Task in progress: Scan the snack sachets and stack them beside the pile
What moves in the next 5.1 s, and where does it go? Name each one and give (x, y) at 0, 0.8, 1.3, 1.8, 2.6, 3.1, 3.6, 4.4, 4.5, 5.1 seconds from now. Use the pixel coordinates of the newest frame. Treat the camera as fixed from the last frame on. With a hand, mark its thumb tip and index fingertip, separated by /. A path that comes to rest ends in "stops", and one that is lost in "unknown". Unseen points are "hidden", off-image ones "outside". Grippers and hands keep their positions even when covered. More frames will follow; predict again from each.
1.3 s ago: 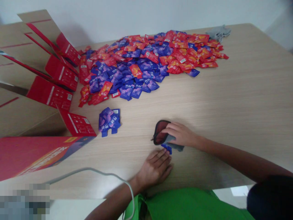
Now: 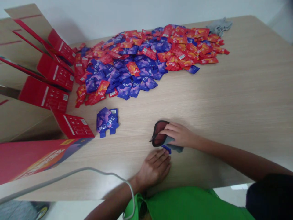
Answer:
grey cloth pouch with sunglasses: (166, 136) (165, 119) (188, 115) (189, 114) (187, 114) (188, 114) (179, 138) (173, 148) (176, 133) (176, 134)
purple snack sachet: (167, 147) (166, 137) (163, 132) (122, 115) stops
purple snack sachet: (134, 90) (134, 90) (134, 90) (134, 90) (143, 97) (173, 141) (174, 152) (176, 134) (175, 150) (175, 151)
left hand: (170, 166)/(173, 160) (169, 166)/(172, 160) (170, 152)/(171, 143) (143, 119)/(143, 114) (148, 107)/(145, 104) (178, 165)/(176, 147) (174, 172)/(175, 162) (178, 176)/(177, 164) stops
right hand: (165, 143)/(159, 135) (166, 122)/(161, 115) (186, 112)/(187, 104) (187, 110)/(188, 104) (185, 111)/(186, 104) (187, 111)/(188, 104) (181, 147)/(177, 136) (173, 154)/(167, 147) (175, 137)/(170, 129) (175, 138)/(170, 130)

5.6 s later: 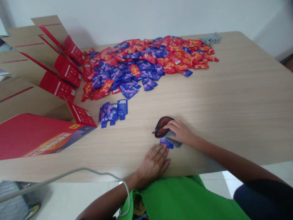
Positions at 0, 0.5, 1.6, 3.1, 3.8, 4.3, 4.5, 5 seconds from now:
grey cloth pouch with sunglasses: (167, 131) (165, 144) (166, 132) (164, 134) (194, 113) (194, 113) (195, 113) (179, 115)
purple snack sachet: (167, 142) (167, 128) (163, 143) (162, 141) (167, 134) (169, 125) (167, 121) (161, 128)
left hand: (169, 162)/(169, 151) (169, 162)/(168, 156) (169, 161)/(169, 152) (168, 161)/(169, 151) (172, 126)/(166, 119) (175, 125)/(174, 121) (173, 135)/(175, 137) (171, 160)/(171, 147)
right hand: (166, 136)/(163, 129) (164, 150)/(161, 143) (166, 137)/(162, 127) (163, 138)/(159, 132) (193, 108)/(196, 104) (193, 108)/(195, 104) (193, 109)/(195, 104) (177, 113)/(177, 106)

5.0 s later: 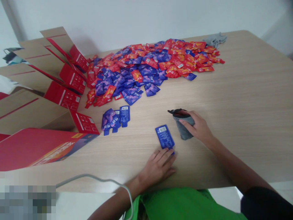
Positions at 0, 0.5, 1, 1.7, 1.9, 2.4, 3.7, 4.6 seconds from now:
grey cloth pouch with sunglasses: (184, 123) (164, 145) (164, 138) (162, 148) (165, 120) (164, 131) (163, 121) (161, 125)
purple snack sachet: (165, 137) (166, 131) (162, 149) (164, 132) (163, 140) stops
left hand: (176, 172)/(176, 157) (169, 170)/(170, 160) (168, 169)/(170, 162) stops
right hand: (181, 121)/(181, 113) (164, 151)/(159, 143) (165, 143)/(161, 134) (162, 154)/(157, 145) (164, 123)/(161, 117) (163, 136)/(158, 129) (162, 125)/(157, 118) (162, 129)/(157, 121)

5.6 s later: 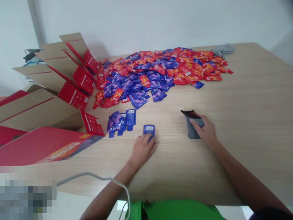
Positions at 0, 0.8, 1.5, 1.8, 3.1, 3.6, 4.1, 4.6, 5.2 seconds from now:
grey cloth pouch with sunglasses: (194, 124) (191, 126) (192, 127) (193, 135) (167, 159) (165, 158) (169, 136) (171, 128) (169, 131)
purple snack sachet: (149, 132) (126, 125) stops
purple snack sachet: (138, 101) (138, 97) (173, 146) (171, 151) (171, 143) (169, 142) (168, 155) (168, 153) (167, 152)
left hand: (156, 143)/(155, 139) (147, 103)/(142, 98) (177, 164)/(173, 146) (170, 174)/(171, 165) (170, 183)/(174, 174) (169, 184)/(174, 176) (171, 183)/(175, 173) stops
right hand: (191, 120)/(193, 114) (189, 122)/(190, 116) (189, 125)/(190, 117) (188, 142)/(187, 132) (166, 164)/(160, 156) (166, 161)/(160, 151) (167, 141)/(164, 130) (169, 131)/(166, 123) (167, 133)/(164, 125)

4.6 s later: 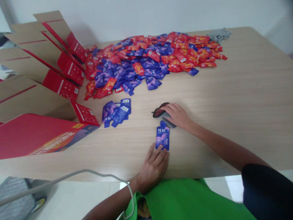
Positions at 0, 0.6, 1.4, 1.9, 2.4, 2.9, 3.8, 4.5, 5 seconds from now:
grey cloth pouch with sunglasses: (166, 114) (164, 118) (162, 119) (162, 115) (161, 133) (161, 149) (202, 115) (204, 117) (191, 117)
purple snack sachet: (163, 137) (162, 137) (162, 137) (162, 137) (161, 142) (162, 131) (165, 132) (171, 124) (172, 131)
left hand: (166, 163)/(170, 155) (166, 163)/(170, 154) (166, 163)/(170, 154) (166, 162)/(170, 154) (166, 163)/(170, 154) (166, 163)/(168, 160) (170, 126)/(166, 120) (171, 134)/(175, 135) (169, 158)/(170, 149)
right hand: (164, 117)/(161, 109) (162, 119)/(159, 112) (161, 122)/(159, 112) (160, 117)/(157, 110) (159, 136)/(155, 128) (160, 150)/(156, 140) (202, 109)/(203, 103) (203, 112)/(205, 106) (189, 114)/(190, 106)

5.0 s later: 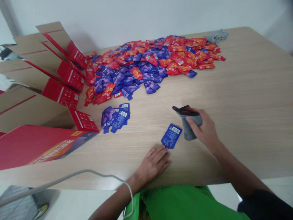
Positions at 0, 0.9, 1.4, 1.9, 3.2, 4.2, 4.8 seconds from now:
grey cloth pouch with sunglasses: (189, 122) (166, 137) (162, 145) (165, 127) (164, 121) (191, 111) (195, 124)
purple snack sachet: (171, 136) (165, 146) (169, 131) (167, 141) (168, 139) (131, 117) (116, 120)
left hand: (169, 164)/(170, 156) (171, 167)/(171, 158) (171, 166)/(172, 159) (171, 166)/(172, 158) (171, 165)/(172, 157) (137, 129)/(137, 126) (157, 106)/(155, 98)
right hand: (187, 119)/(188, 110) (164, 142)/(160, 133) (163, 147)/(156, 140) (165, 132)/(161, 120) (165, 127)/(160, 115) (189, 109)/(192, 101) (192, 120)/(194, 114)

